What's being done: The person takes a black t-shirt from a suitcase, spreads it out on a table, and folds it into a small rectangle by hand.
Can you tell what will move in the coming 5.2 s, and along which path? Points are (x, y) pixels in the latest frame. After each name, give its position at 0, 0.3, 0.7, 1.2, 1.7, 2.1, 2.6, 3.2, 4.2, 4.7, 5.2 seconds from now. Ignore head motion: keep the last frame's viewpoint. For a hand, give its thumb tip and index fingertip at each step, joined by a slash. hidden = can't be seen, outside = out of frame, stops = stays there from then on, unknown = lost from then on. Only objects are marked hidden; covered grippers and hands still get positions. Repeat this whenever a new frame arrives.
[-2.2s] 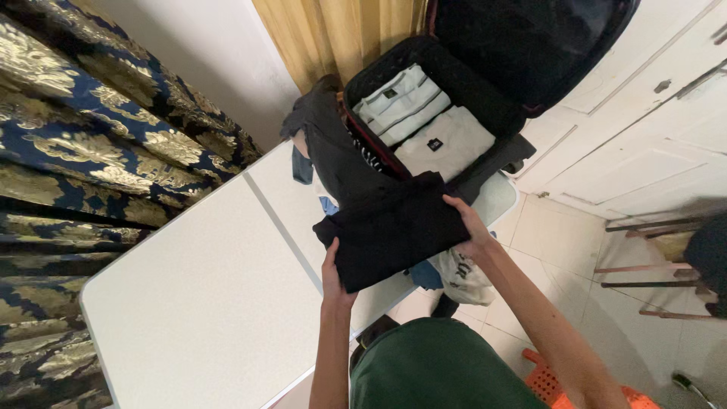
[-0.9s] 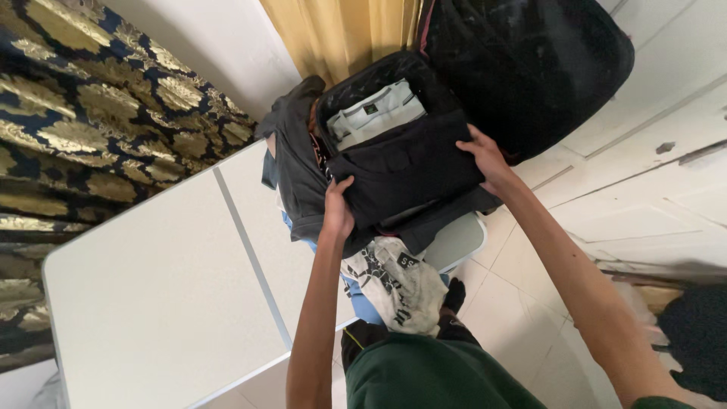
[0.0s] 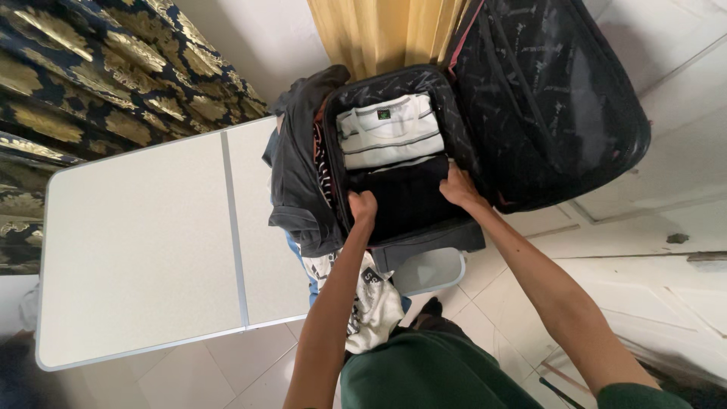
black t-shirt with blue skull print: (300, 165) (300, 165) (300, 165) (300, 165) (300, 165) (300, 165) (300, 165) (301, 161) (300, 168) (294, 169) (278, 164)
left hand: (364, 193)/(352, 186) (369, 191)/(345, 181) (374, 198)/(349, 180) (401, 229)/(392, 180) (401, 231)/(392, 182) (403, 230)/(393, 184) (390, 226)/(386, 228) (327, 235)/(331, 222) (266, 235)/(261, 233) (249, 233)/(250, 232) (252, 212)/(246, 215)
right hand: (445, 181)/(451, 162) (448, 181)/(453, 151) (446, 191)/(442, 167) (432, 219)/(415, 179) (432, 220)/(414, 179) (433, 219)/(416, 181) (417, 204)/(418, 177) (391, 235)/(384, 227) (297, 260)/(302, 218) (312, 204)/(313, 190) (262, 108)/(231, 115)

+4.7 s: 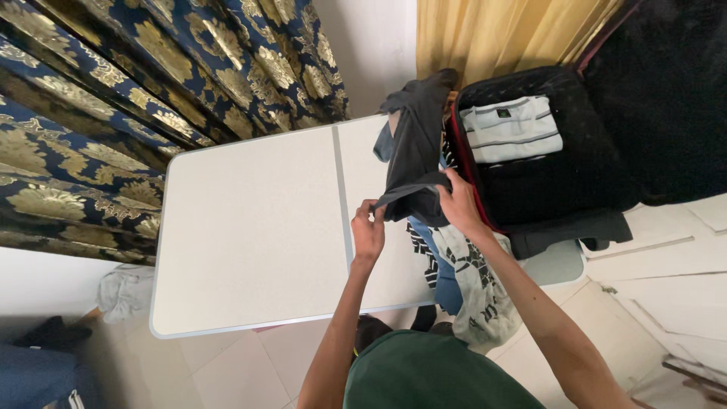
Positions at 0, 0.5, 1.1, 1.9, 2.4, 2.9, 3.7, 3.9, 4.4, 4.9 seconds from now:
black t-shirt with blue skull print: (416, 153) (406, 146) (354, 143) (344, 184) (335, 190) (339, 205) (340, 211) (337, 213) (337, 229) (326, 200)
left hand: (383, 203)/(379, 204) (382, 185)/(373, 189) (292, 168)/(296, 160) (268, 254)/(273, 265) (249, 232)/(238, 230) (313, 269)/(308, 257) (297, 288)/(294, 267) (280, 275)/(271, 255) (310, 285)/(312, 270) (250, 246)/(250, 232)
right hand: (439, 184)/(442, 171) (432, 83)/(396, 89) (374, 81)/(354, 86) (374, 205)/(380, 197) (344, 225)/(362, 233) (344, 243)/(359, 247) (359, 195)/(362, 191) (374, 238)/(374, 234) (360, 228)/(365, 217) (352, 152)/(356, 157)

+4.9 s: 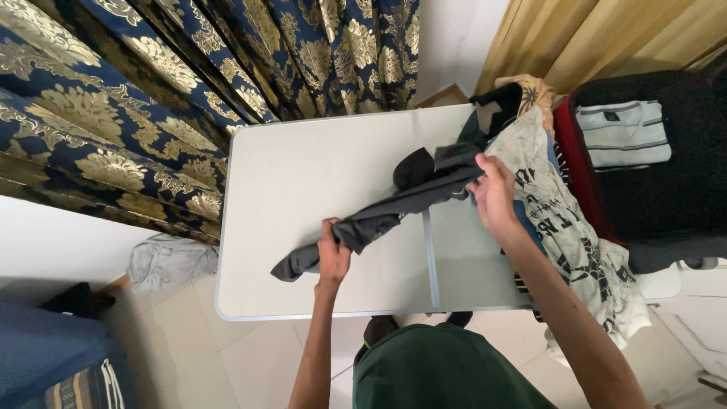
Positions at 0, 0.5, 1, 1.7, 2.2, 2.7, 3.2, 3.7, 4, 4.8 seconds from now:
black t-shirt with blue skull print: (403, 199) (411, 216) (411, 244) (399, 233) (389, 231) (411, 224) (399, 241) (382, 208) stops
left hand: (340, 239)/(340, 224) (348, 255)/(355, 238) (349, 268)/(339, 252) (308, 245)/(300, 253) (369, 276)/(364, 251) (348, 239)/(345, 237) (340, 241)/(338, 237) (336, 248)/(311, 245) (350, 278)/(340, 284) (324, 265)/(332, 271)
right hand: (481, 155)/(483, 161) (465, 207)/(480, 205) (457, 240)/(464, 231) (469, 236)/(474, 224) (467, 267)/(455, 236) (470, 187)/(463, 194) (451, 194)/(452, 178) (429, 201)/(437, 187) (444, 237)/(461, 213) (456, 221)/(449, 223)

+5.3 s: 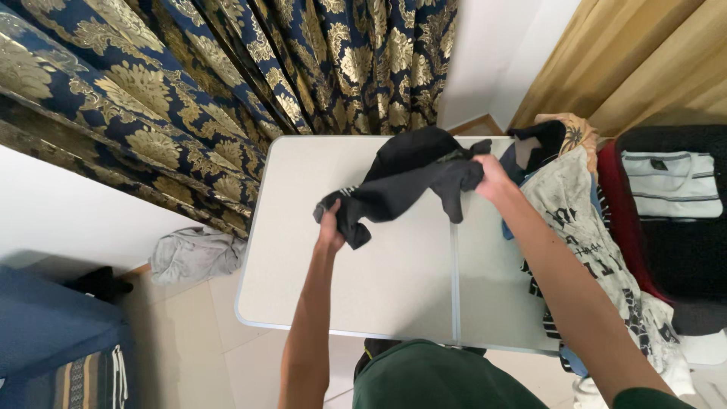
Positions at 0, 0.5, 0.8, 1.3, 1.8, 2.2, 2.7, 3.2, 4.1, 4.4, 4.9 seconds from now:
black t-shirt with blue skull print: (403, 180) (400, 140) (396, 209) (401, 207) (403, 216) (400, 224) (394, 227) (399, 231) (403, 232) (400, 234) (403, 244)
left hand: (338, 199)/(346, 198) (316, 190)/(310, 178) (323, 263)/(314, 254) (311, 272)/(308, 282) (290, 278)/(286, 285) (284, 288)/(276, 293) (273, 297)/(262, 293) (336, 319)/(323, 296) (321, 305)/(314, 296) (300, 275)/(286, 263) (312, 263)/(295, 258)
right hand: (471, 156)/(463, 158) (494, 155)/(493, 134) (477, 238)/(479, 223) (484, 249)/(484, 246) (491, 276)/(493, 283) (497, 284)/(495, 287) (495, 304)/(494, 313) (492, 320)/(495, 330) (479, 311)/(489, 294) (482, 311)/(490, 298) (475, 296)/(493, 290)

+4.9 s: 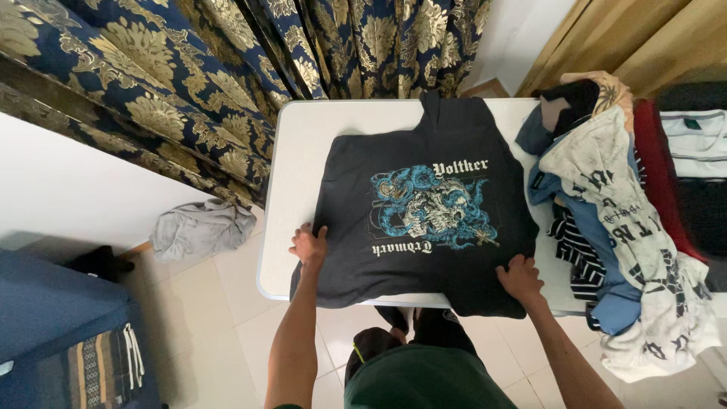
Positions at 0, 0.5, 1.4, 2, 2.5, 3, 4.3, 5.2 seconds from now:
black t-shirt with blue skull print: (423, 211) (437, 218) (425, 213) (420, 217) (423, 208) (415, 200) (405, 199) (405, 205)
left hand: (326, 228)/(309, 223) (376, 250)/(373, 245) (319, 186)/(316, 190) (315, 204)/(303, 202) (308, 189)/(306, 168) (324, 158)/(319, 142) (303, 210)/(288, 194) (314, 259)/(292, 244)
right hand: (494, 266)/(513, 261) (492, 271)/(510, 270) (475, 207)/(478, 189) (478, 202)/(482, 194) (480, 166)/(482, 160) (456, 144)/(460, 128) (490, 180)/(505, 163) (493, 271)/(507, 249)

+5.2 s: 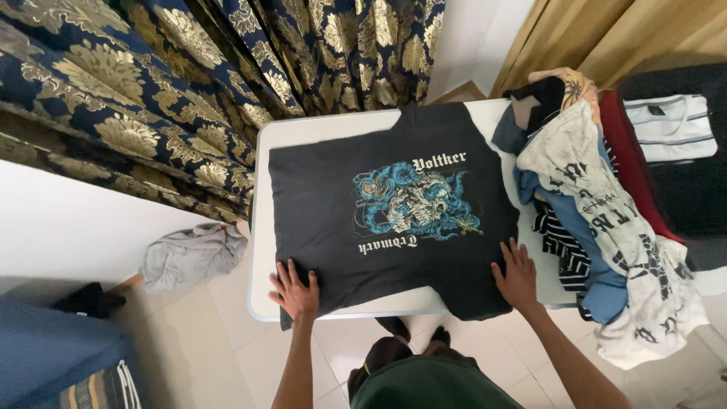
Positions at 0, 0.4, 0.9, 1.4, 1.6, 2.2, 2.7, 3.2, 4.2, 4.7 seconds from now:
left hand: (313, 272)/(289, 260) (332, 292)/(320, 278) (350, 297)/(345, 285) (437, 267)/(435, 265) (440, 270)/(436, 270) (419, 309)/(410, 308) (304, 294)/(307, 294) (274, 303)/(277, 299) (294, 307)/(277, 310) (289, 307)/(267, 303)
right hand: (492, 262)/(503, 239) (487, 276)/(499, 260) (498, 287)/(511, 277) (502, 282)/(491, 276) (511, 279)/(501, 273) (507, 288)/(506, 279) (499, 265)/(507, 271) (508, 262)/(506, 255) (505, 299)/(507, 273) (509, 296)/(510, 282)

